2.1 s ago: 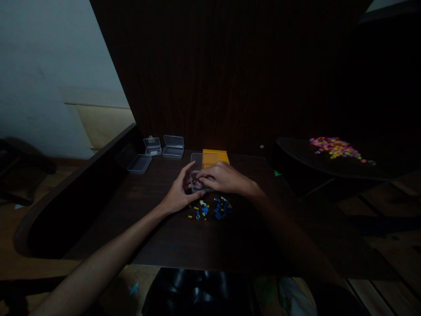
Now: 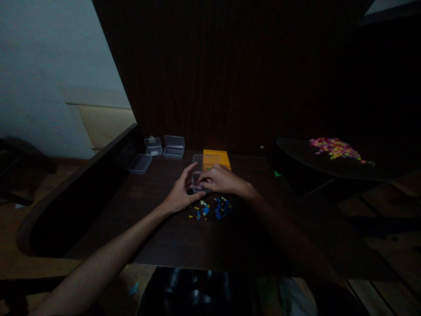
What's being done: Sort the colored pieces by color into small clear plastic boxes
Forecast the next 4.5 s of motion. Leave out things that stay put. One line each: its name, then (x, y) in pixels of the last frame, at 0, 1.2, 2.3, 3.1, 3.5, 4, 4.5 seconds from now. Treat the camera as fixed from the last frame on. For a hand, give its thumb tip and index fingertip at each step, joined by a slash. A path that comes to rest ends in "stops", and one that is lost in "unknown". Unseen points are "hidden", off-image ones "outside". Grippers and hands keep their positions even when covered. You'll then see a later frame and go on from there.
clear plastic box with hinged lid holding pink and red pieces: (201, 175) (191, 166) (192, 167) (200, 173) (199, 172) (196, 169) (196, 167)
left hand: (207, 194)/(198, 164) (198, 181)/(182, 156) (199, 183)/(185, 157) (204, 191)/(194, 161) (204, 191)/(194, 161) (201, 186)/(188, 158) (201, 185)/(188, 157)
right hand: (202, 184)/(198, 184) (210, 196)/(208, 197) (210, 194)/(208, 195) (208, 179)/(208, 180) (209, 176)/(208, 179) (209, 190)/(207, 193) (206, 204)/(199, 209)

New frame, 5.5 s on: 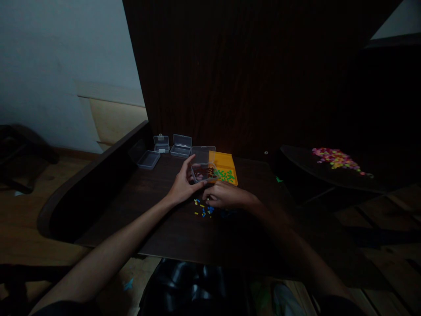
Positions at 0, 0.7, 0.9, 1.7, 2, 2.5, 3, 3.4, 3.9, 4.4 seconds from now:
left hand: (208, 183)/(195, 156) (209, 187)/(199, 158) (209, 187)/(199, 158) (209, 186)/(198, 158) (209, 187)/(198, 158) (208, 185)/(197, 157) (204, 181)/(192, 155) (205, 183)/(193, 156) (205, 184)/(196, 155) (203, 191)/(194, 161)
right hand: (209, 202)/(204, 203) (212, 180)/(208, 180) (212, 179)/(207, 180) (210, 179)/(205, 176) (217, 174)/(208, 174) (215, 180)/(207, 181) (203, 220)/(198, 215) (203, 220)/(198, 211) (207, 217)/(200, 211) (207, 214)/(200, 212)

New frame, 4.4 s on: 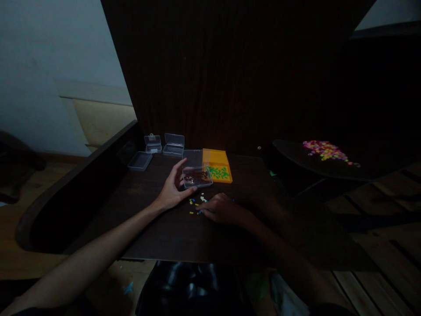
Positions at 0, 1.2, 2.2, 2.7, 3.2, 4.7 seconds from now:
right hand: (203, 212)/(196, 211) (205, 193)/(201, 191) (207, 183)/(197, 184) (206, 188)/(198, 188) (200, 220)/(196, 215) (198, 185)/(196, 186)

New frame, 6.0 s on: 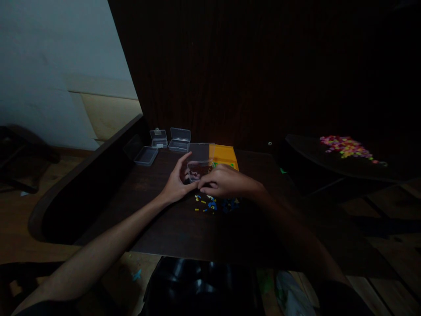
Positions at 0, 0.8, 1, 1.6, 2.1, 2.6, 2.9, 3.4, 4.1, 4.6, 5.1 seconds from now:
right hand: (204, 191)/(199, 192) (203, 200)/(201, 198) (203, 200)/(201, 198) (203, 197)/(201, 196) (203, 198)/(200, 198) (202, 197)/(201, 198) (203, 197)/(201, 198) (203, 198)/(201, 199) (213, 175)/(210, 175) (213, 174)/(211, 176) (211, 173)/(203, 171)

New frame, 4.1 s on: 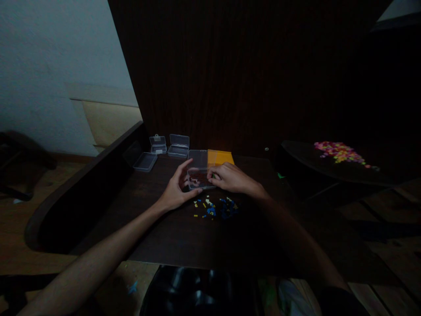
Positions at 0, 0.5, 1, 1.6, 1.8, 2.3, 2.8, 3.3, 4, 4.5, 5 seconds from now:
left hand: (202, 191)/(193, 160) (202, 192)/(193, 160) (201, 191)/(192, 159) (198, 183)/(185, 156) (198, 184)/(185, 156) (198, 184)/(185, 156) (199, 185)/(186, 157) (199, 185)/(186, 157) (201, 188)/(189, 158) (204, 195)/(197, 162) (205, 198)/(202, 165)
right hand: (211, 180)/(209, 180) (211, 179)/(209, 181) (210, 179)/(202, 177) (197, 208)/(192, 205) (198, 207)/(193, 205) (202, 207)/(199, 207) (199, 206)/(197, 207) (200, 205)/(197, 208) (200, 193)/(198, 193) (196, 189)/(194, 190) (198, 189)/(194, 192)

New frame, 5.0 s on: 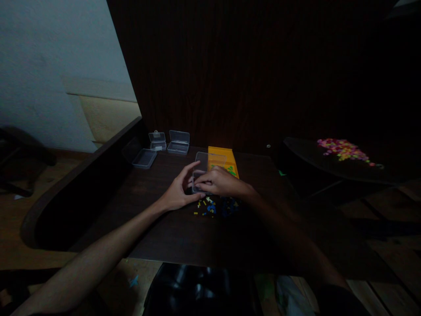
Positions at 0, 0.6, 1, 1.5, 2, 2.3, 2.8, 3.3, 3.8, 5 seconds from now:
clear plastic box with hinged lid holding pink and red pieces: (203, 174) (203, 172) (202, 172) (203, 172) (195, 163) (195, 163) (196, 163) (196, 164) (196, 163) (204, 173)
left hand: (206, 196)/(202, 163) (204, 195)/(199, 161) (204, 194)/(199, 160) (204, 193)/(198, 160) (199, 182)/(185, 154) (198, 182)/(185, 153) (199, 183)/(185, 154) (199, 183)/(186, 153) (199, 183)/(187, 154) (206, 196)/(201, 162)
right hand: (198, 186)/(194, 189) (203, 186)/(192, 188) (206, 182)/(195, 183) (209, 176)/(199, 175) (205, 200)/(198, 202) (200, 209)/(197, 209) (199, 209)/(197, 208) (197, 210)/(194, 208) (195, 210)/(193, 208) (201, 188)/(196, 188)

